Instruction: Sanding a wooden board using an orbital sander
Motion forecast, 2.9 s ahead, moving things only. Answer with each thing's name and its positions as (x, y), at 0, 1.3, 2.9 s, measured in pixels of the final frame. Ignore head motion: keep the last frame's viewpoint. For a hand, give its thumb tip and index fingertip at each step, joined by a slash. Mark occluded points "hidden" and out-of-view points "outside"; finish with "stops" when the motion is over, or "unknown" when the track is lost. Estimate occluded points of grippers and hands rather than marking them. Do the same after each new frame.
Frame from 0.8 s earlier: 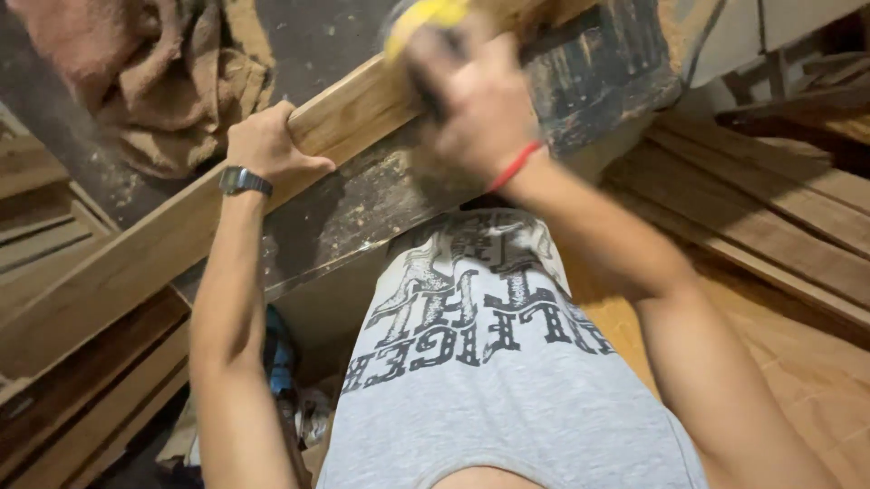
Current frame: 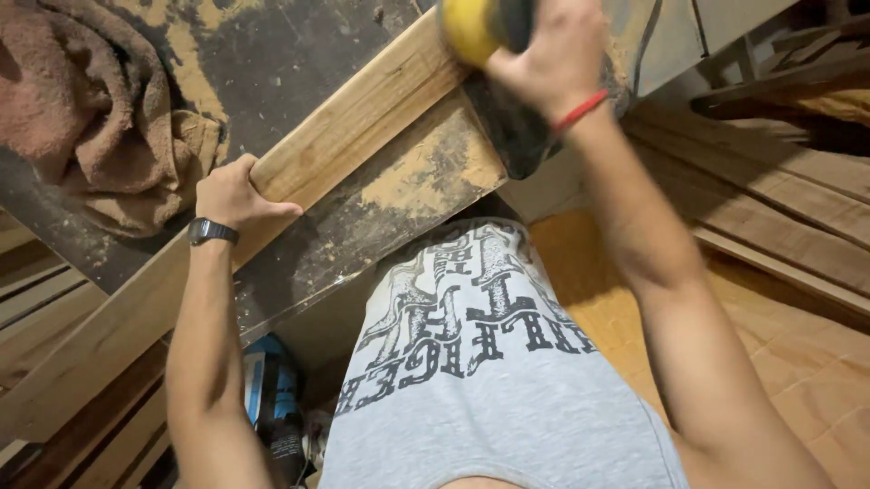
long wooden board: (290, 171) (299, 176) (316, 188)
left hand: (298, 211)/(249, 181) (307, 211)/(261, 185) (322, 207)/(281, 205)

